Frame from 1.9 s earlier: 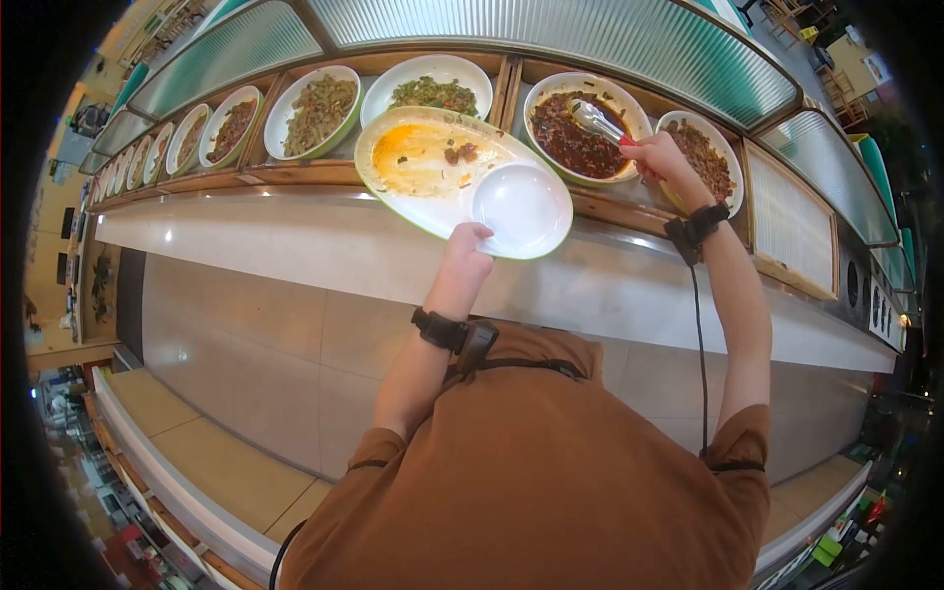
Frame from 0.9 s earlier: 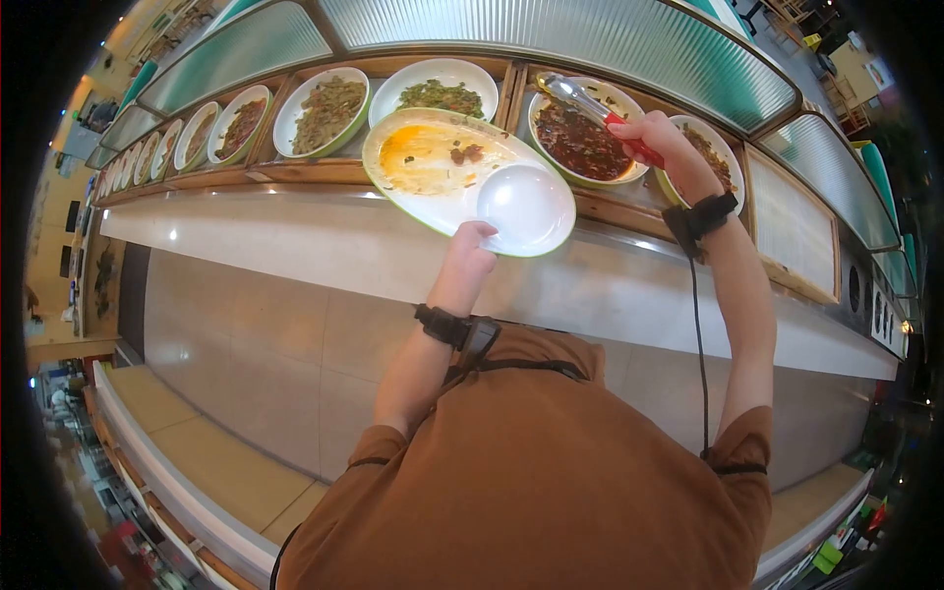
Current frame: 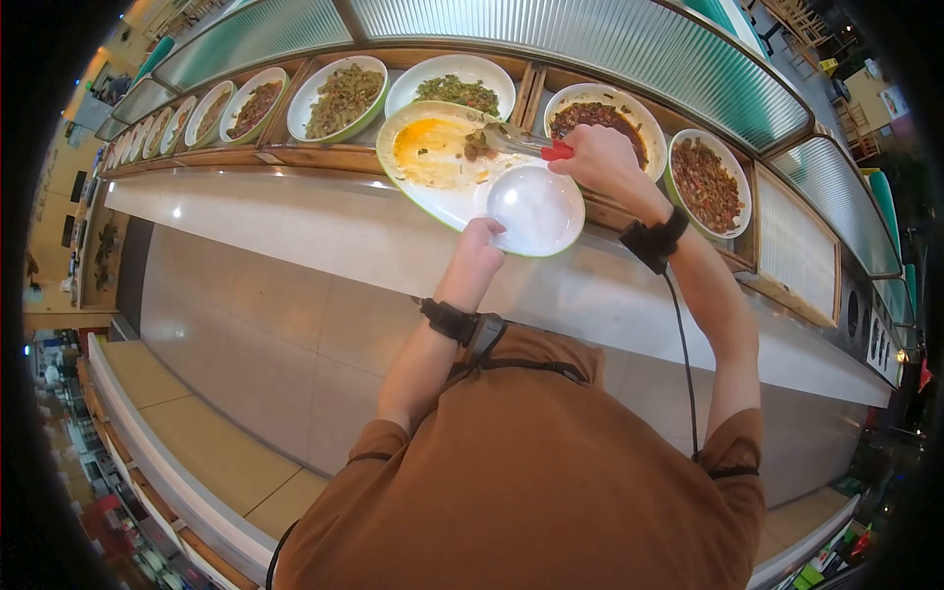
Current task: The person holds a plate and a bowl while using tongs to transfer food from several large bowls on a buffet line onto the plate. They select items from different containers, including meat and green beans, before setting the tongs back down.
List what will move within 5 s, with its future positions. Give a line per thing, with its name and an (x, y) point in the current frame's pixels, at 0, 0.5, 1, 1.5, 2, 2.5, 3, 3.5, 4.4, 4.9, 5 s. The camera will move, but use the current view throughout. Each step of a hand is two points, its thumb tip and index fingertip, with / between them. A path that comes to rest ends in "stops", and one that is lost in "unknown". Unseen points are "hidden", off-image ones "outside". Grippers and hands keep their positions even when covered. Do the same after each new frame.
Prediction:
oval plate with green rim: (478, 177) (478, 178) (424, 177) (307, 185) (287, 169) (309, 158) stops
small white bowl: (531, 208) (530, 212) (476, 209) (344, 207) (315, 191) (345, 175) (348, 172) (346, 174) (338, 173) (342, 178) (345, 177)
metal tongs with red handles: (537, 146) (575, 151) (631, 218) (506, 196) (441, 187) (460, 127) (489, 100) (445, 102) (456, 110) (346, 99) (334, 108)
left hand: (498, 245)/(501, 223) (494, 259)/(499, 237) (432, 265)/(440, 244) (314, 257)/(317, 241) (288, 235)/(296, 220) (318, 219)/(323, 203) (316, 218)/(323, 202) (315, 218)/(322, 202) (308, 216)/(317, 200) (313, 222)/(320, 207) (316, 220)/(324, 205)
right hand: (559, 166)/(576, 160) (594, 178)/(598, 180) (627, 249)/(627, 250) (499, 228)/(506, 229) (429, 216)/(445, 220) (467, 132)/(473, 159) (500, 114)/(525, 110) (459, 110)/(473, 106) (455, 120)/(473, 130) (356, 109)/(368, 116) (344, 117)/(359, 122)

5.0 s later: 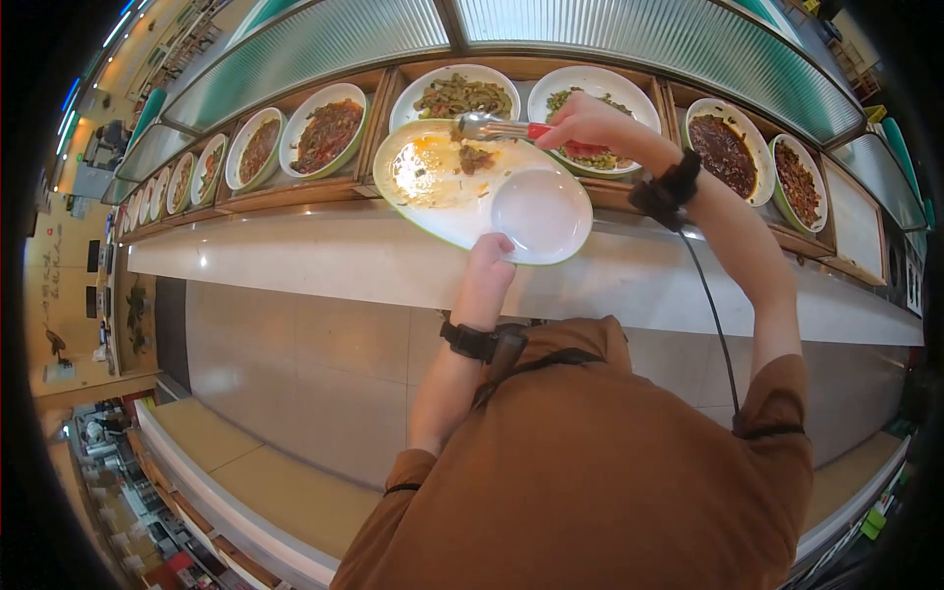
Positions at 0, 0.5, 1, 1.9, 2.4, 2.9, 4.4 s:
metal tongs with red handles: (524, 131) (492, 154) (514, 123) (630, 143) (635, 137) (626, 148) (539, 143)
right hand: (544, 144)/(561, 150) (515, 166)/(536, 157) (534, 139)/(563, 142) (630, 144)/(645, 154) (642, 143)/(645, 149) (628, 150)/(634, 157) (549, 146)/(566, 157)

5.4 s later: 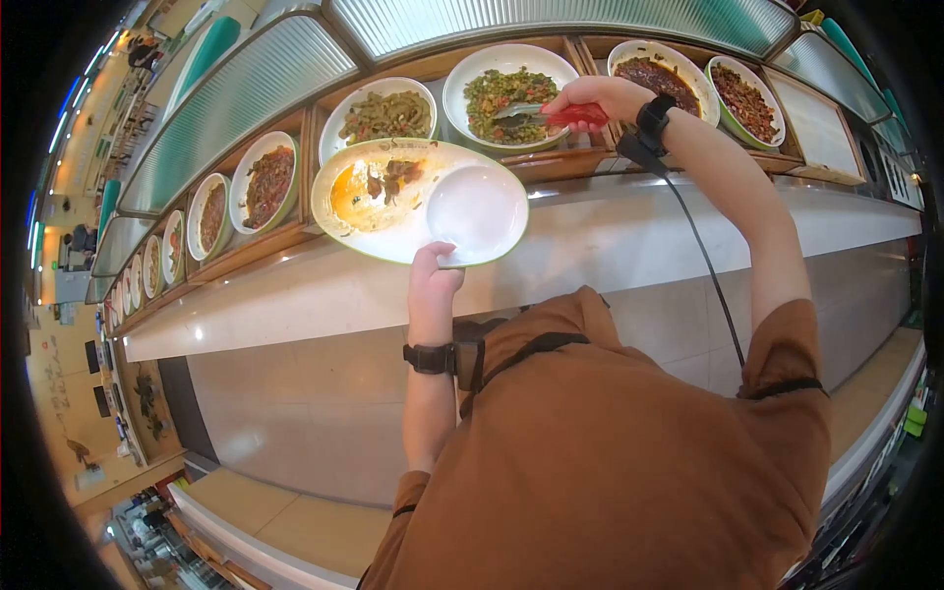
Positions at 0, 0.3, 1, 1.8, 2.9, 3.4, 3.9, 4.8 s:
metal tongs with red handles: (546, 114) (553, 111) (459, 115) (472, 103) (547, 82) (526, 96) (523, 103) (535, 101)
right hand: (548, 111)/(554, 121) (554, 107)/(558, 120) (468, 117)/(489, 121) (496, 113)/(530, 113) (573, 89)/(575, 82) (543, 102)/(552, 97) (537, 109)/(549, 96) (532, 101)/(533, 105)

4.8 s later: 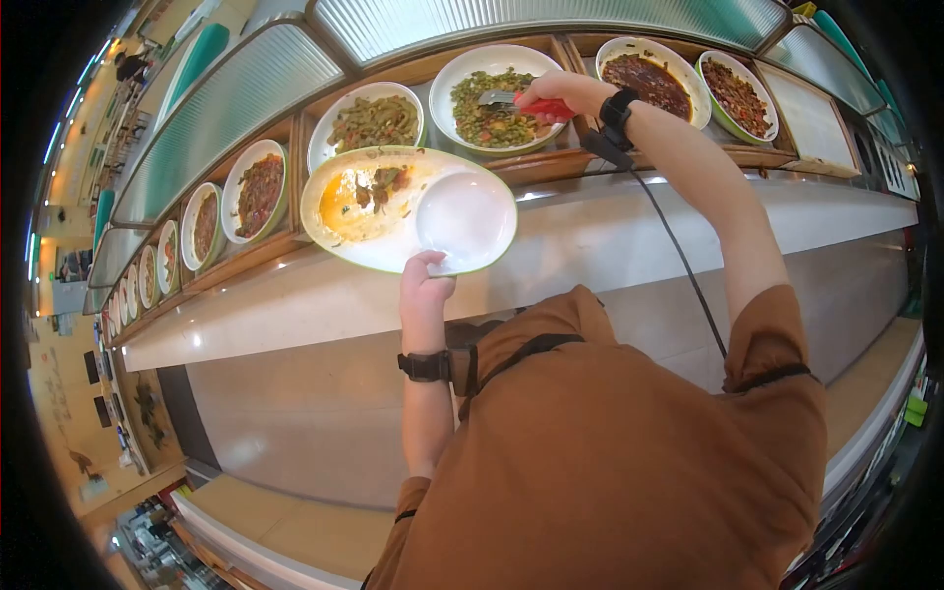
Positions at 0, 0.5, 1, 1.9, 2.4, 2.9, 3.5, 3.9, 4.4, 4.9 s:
oval plate with green rim: (409, 209) (408, 209) (403, 212) (401, 212) (402, 212) (400, 212) (398, 210) (375, 217) (273, 249) (253, 253)
small white bowl: (463, 217) (461, 215) (460, 216) (461, 222) (461, 221) (461, 221) (457, 217) (433, 222) (312, 242) (286, 250)
metal tongs with red handles: (522, 103) (539, 102) (474, 109) (451, 164) (451, 172) (446, 165) (449, 166) (502, 138) (400, 169) (360, 205)
left hand: (447, 276)/(442, 253) (449, 278)/(442, 255) (447, 280)/(439, 256) (443, 281)/(440, 256) (443, 282)/(440, 259) (444, 281)/(440, 256) (443, 279)/(439, 255) (422, 287)/(420, 264) (319, 300)/(309, 283) (286, 299)/(286, 283)
right hand: (518, 103)/(520, 107) (537, 101)/(545, 109) (487, 116)/(494, 121) (488, 175)/(507, 150) (483, 181)/(494, 154) (485, 183)/(498, 159) (483, 181)/(506, 179) (516, 159)/(522, 172) (409, 182)/(417, 197) (364, 213)/(368, 229)

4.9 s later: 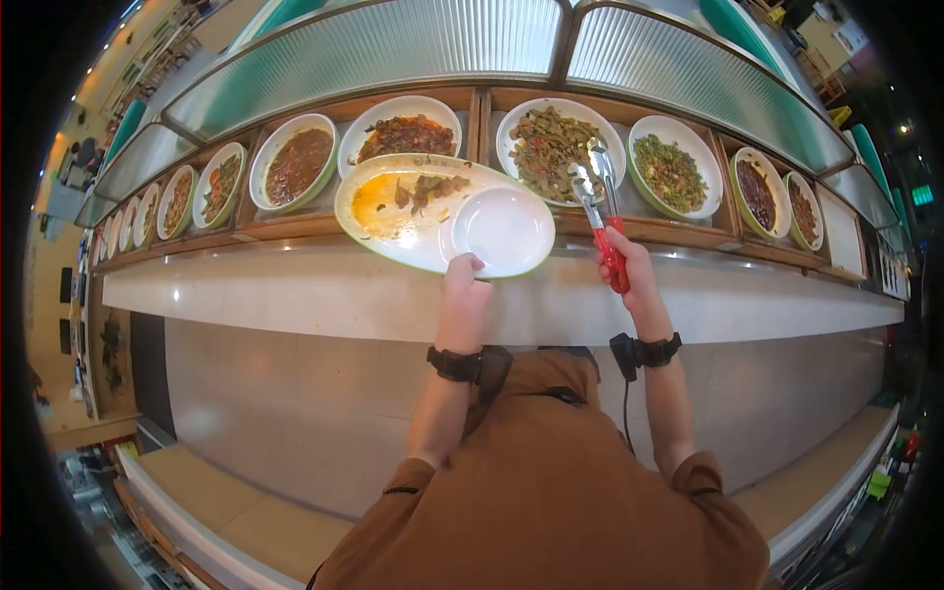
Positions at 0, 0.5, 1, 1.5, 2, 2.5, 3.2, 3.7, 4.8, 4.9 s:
metal tongs with red handles: (603, 218) (604, 185) (589, 166) (595, 176) (570, 160) (489, 190) (482, 197) (477, 192) (615, 145) (613, 147)
left hand: (480, 284)/(480, 265) (480, 283)/(480, 261) (478, 286)/(480, 262) (481, 278)/(483, 257) (481, 276)/(480, 257) (481, 253)/(467, 244) (489, 268)/(481, 252) stops
right hand: (610, 228)/(601, 243) (613, 171)/(602, 199) (590, 156)/(582, 173) (598, 167)/(593, 181) (578, 154)/(575, 171) (493, 187)/(509, 205) (490, 199)/(526, 216) (499, 219)/(528, 193) (626, 166)/(651, 175) (624, 168)/(648, 169)

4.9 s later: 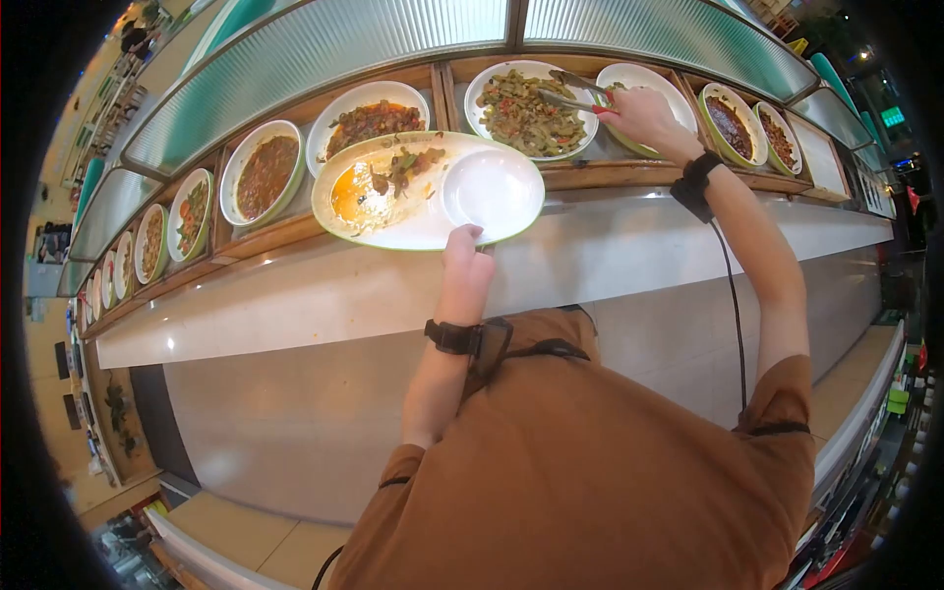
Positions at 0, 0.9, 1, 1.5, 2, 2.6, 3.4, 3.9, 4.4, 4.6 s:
oval plate with green rim: (428, 190) (425, 191) (425, 192) (424, 192) (424, 191) (423, 192) (421, 194) (410, 204) (372, 303) (343, 333)
small white bowl: (488, 192) (489, 193) (487, 194) (487, 194) (488, 194) (489, 194) (487, 196) (475, 212) (429, 301) (396, 325)
metal tongs with red handles: (584, 94) (528, 81) (525, 82) (542, 79) (557, 91) (452, 153) (487, 155) (616, 192) (550, 203) (512, 215)
left hand: (476, 230)/(467, 221) (475, 230)/(467, 220) (477, 231)/(470, 224) (477, 229)/(469, 223) (473, 218)/(471, 220) (484, 233)/(477, 223) (483, 245)/(477, 228) (463, 272)/(458, 254) (431, 370)/(422, 353) (404, 391)/(394, 376)
right hand: (599, 113)/(622, 112) (555, 92)/(557, 92) (555, 93)/(557, 93) (558, 87)/(574, 83) (564, 95)/(576, 107) (483, 162)/(506, 164) (507, 158)/(521, 176) (634, 200)/(623, 218) (570, 213)/(565, 232) (533, 225)/(531, 244)

